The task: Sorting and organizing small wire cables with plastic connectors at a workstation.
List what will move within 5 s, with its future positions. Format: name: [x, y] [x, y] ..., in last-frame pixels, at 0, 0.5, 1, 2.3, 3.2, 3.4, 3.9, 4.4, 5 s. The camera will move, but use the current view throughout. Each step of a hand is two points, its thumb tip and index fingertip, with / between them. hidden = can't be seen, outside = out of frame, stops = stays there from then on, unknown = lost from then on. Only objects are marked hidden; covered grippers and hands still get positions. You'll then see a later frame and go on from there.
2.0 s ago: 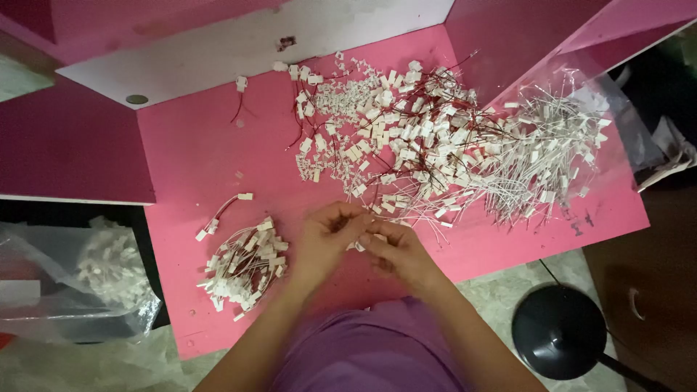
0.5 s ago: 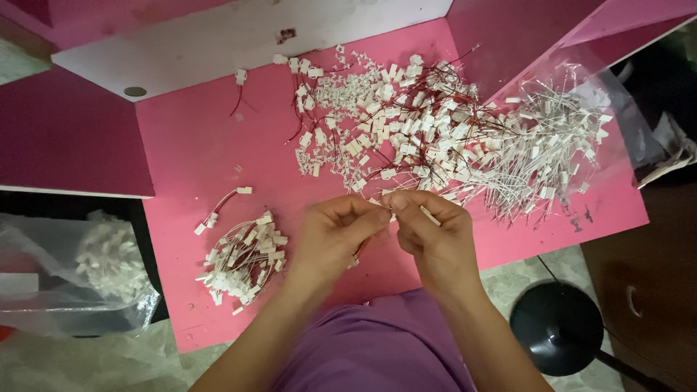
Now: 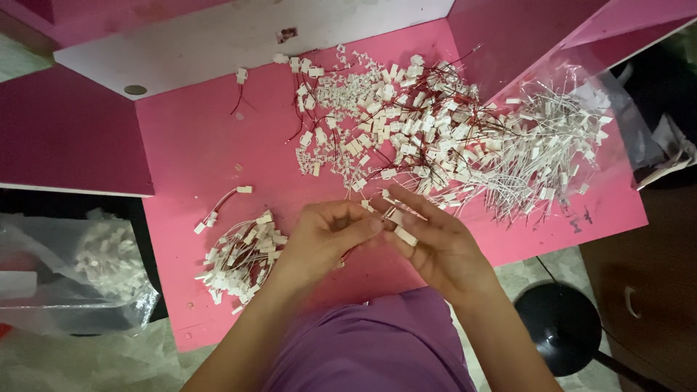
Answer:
red wire cable with white plug: [362, 231] [369, 229] [385, 230] [379, 227] [368, 230] [404, 226] [387, 233] [365, 232] [370, 233]
white wire cable with rectangular connector: [401, 231] [399, 242] [413, 230] [396, 223] [402, 226] [426, 225] [415, 230] [390, 228] [393, 240]
left hand: [375, 223]/[379, 226] [377, 228]/[384, 228] [378, 237]/[376, 241] [375, 231]/[376, 234] [370, 229]/[376, 230] [330, 198]/[330, 195] [340, 189]/[336, 183] [342, 179]/[335, 179] [375, 217]/[381, 206]
right hand: [409, 215]/[390, 189] [391, 239]/[378, 209] [416, 220]/[400, 206] [402, 220]/[391, 215] [411, 225]/[400, 221] [436, 219]/[425, 218] [422, 223]/[413, 224] [394, 214]/[391, 233] [389, 221]/[382, 227]

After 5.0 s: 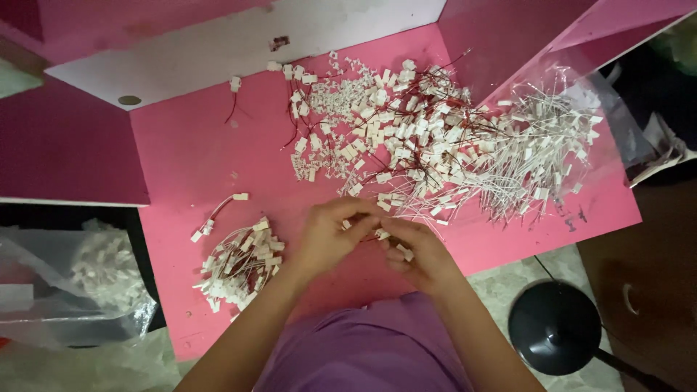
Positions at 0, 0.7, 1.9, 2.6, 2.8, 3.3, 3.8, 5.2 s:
red wire cable with white plug: [370, 236] [378, 225] [381, 239] [376, 251] [373, 251] [370, 252] [393, 228] [379, 242]
white wire cable with rectangular connector: [393, 243] [392, 222] [392, 234] [395, 234] [392, 235] [389, 221] [408, 214] [406, 217]
left hand: [375, 221]/[381, 210] [384, 232]/[384, 218] [380, 238]/[383, 228] [352, 191]/[339, 186] [353, 195]/[345, 190] [374, 186]/[378, 191] [353, 169]/[354, 175] [388, 221]/[391, 219]
right hand: [389, 224]/[382, 230] [404, 221]/[402, 220] [398, 228]/[391, 231] [396, 218]/[393, 232] [393, 220]/[386, 231] [393, 216]/[382, 218] [397, 211]/[398, 207] [418, 205]/[409, 207]

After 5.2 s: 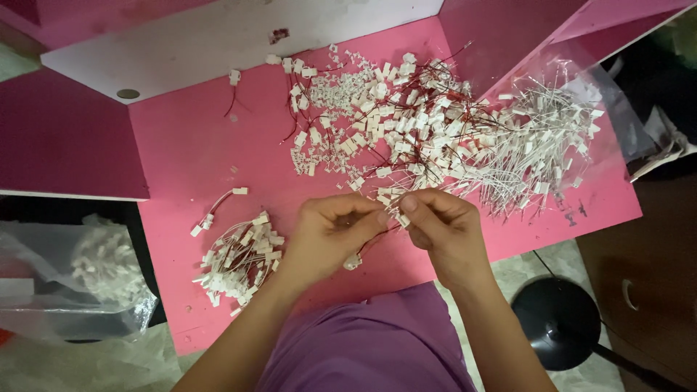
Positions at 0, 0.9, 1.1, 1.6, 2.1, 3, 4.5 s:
red wire cable with white plug: [372, 241] [391, 221] [390, 221] [389, 222] [387, 222] hidden hidden
white wire cable with rectangular connector: [400, 216] [387, 209] [392, 210] [395, 207] [402, 214] [384, 224] [384, 226]
left hand: [381, 219]/[385, 217] [379, 217]/[374, 209] [387, 223]/[381, 210] [384, 216]/[380, 209] [372, 236]/[370, 233] [378, 238]/[366, 234] [378, 228]/[379, 220]
right hand: [412, 203]/[403, 205] [423, 197]/[413, 203] [417, 197]/[408, 199] [409, 197]/[397, 199] [420, 197]/[408, 207] [391, 211]/[383, 212] [391, 211]/[383, 220]

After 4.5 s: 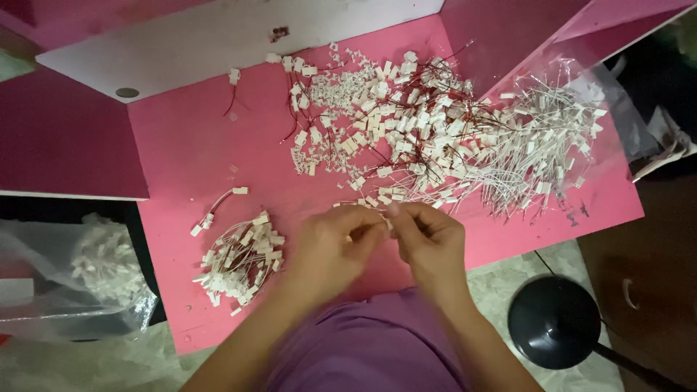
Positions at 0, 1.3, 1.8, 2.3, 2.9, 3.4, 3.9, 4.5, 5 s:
red wire cable with white plug: hidden [372, 238] [373, 222] [379, 223] hidden hidden hidden hidden hidden
white wire cable with rectangular connector: [388, 223] [371, 249] [390, 218] [389, 220] hidden hidden hidden hidden hidden
red wire cable with white plug: [295, 119] [295, 119] [295, 119] [295, 119] [295, 119] [295, 119] [295, 119] [300, 111] [352, 132]
left hand: [382, 224]/[382, 216] [386, 210]/[389, 204] [387, 227]/[393, 206] [387, 227]/[393, 207] [267, 232]/[263, 221] [280, 149]/[282, 140] [297, 112]/[296, 114] [299, 107]/[296, 112] [342, 126]/[345, 129]
right hand: [395, 208]/[387, 217] [398, 213]/[394, 220] [407, 205]/[401, 208] [403, 206]/[403, 214] [397, 213]/[393, 204] [397, 227]/[393, 206] [399, 225]/[393, 217] [405, 218]/[396, 217] [455, 382]/[435, 322]

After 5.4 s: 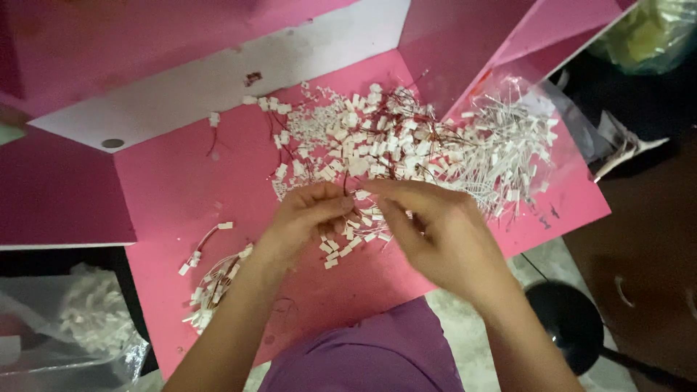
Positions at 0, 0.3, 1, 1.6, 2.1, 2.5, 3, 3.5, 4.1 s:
red wire cable with white plug: [345, 191] [351, 209] [382, 240] [388, 243] [385, 246] [379, 256] stops
white wire cable with rectangular connector: hidden [368, 222] [410, 227] [420, 237] [409, 247] [428, 248] [420, 250] [414, 250] [407, 250]
left hand: [347, 203]/[351, 204] [354, 215]/[359, 221] [392, 242]/[394, 235] [392, 248]/[393, 240] [399, 246]/[397, 244] [393, 262]/[386, 258] [394, 263]/[387, 260] [392, 260]/[386, 262] [388, 263]/[384, 263]
right hand: [385, 207]/[371, 182] [378, 234]/[375, 220] [427, 228]/[415, 221] [430, 250]/[419, 228] [414, 257]/[407, 245] [431, 258]/[422, 238] [421, 259]/[410, 246] [413, 264]/[404, 244] [406, 260]/[397, 242]

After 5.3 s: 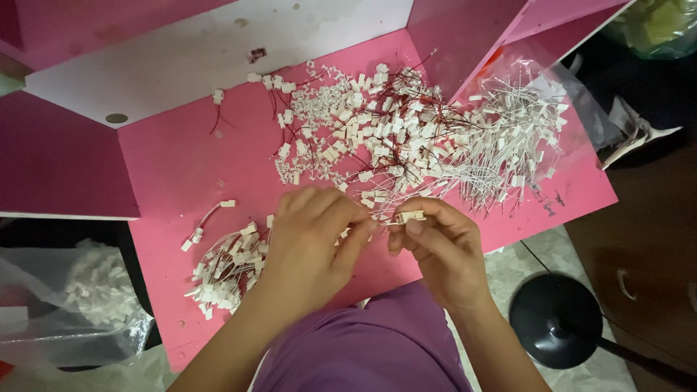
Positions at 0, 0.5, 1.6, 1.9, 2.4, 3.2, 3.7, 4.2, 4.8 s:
red wire cable with white plug: [379, 223] [377, 222] [367, 223] [395, 226] [369, 222] [361, 239] [361, 214] stops
white wire cable with rectangular connector: [411, 217] [405, 218] [401, 213] [420, 215] [384, 214] [373, 221] [374, 208] stops
left hand: [370, 228]/[361, 220] [370, 226]/[363, 222] [358, 206]/[358, 201] [312, 190]/[314, 186] [320, 184]/[313, 181] [361, 214]/[361, 200] [366, 220]/[369, 201] [363, 220]/[369, 197] [366, 211]/[368, 196]
right hand: [415, 226]/[403, 210] [405, 228]/[395, 212] [403, 219]/[390, 207] [422, 218]/[413, 212] [385, 201]/[378, 210] [376, 207]/[367, 216] [386, 199]/[383, 203] stops

